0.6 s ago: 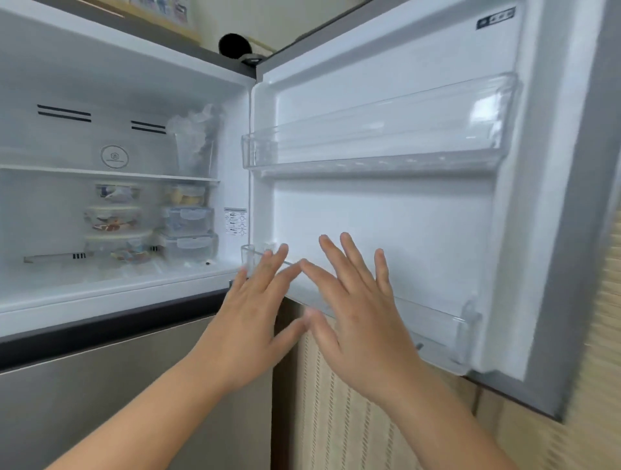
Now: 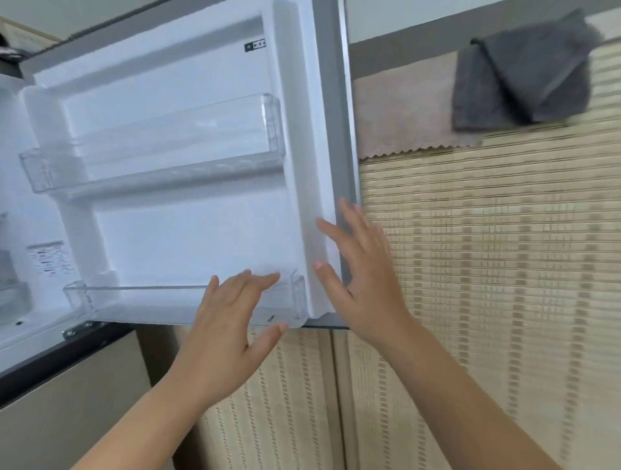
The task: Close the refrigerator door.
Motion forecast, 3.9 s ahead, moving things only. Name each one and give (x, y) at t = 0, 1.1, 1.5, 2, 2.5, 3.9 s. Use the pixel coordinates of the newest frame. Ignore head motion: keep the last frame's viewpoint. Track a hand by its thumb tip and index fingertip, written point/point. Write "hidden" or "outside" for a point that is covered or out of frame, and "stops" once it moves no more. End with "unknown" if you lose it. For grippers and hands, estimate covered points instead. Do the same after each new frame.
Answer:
silver upper refrigerator door: (199, 174) (142, 242) outside outside outside outside
left hand: (287, 322)/(283, 274) (33, 444)/(46, 367) outside unknown
right hand: (317, 254)/(318, 216) (220, 289)/(208, 255) outside outside outside outside

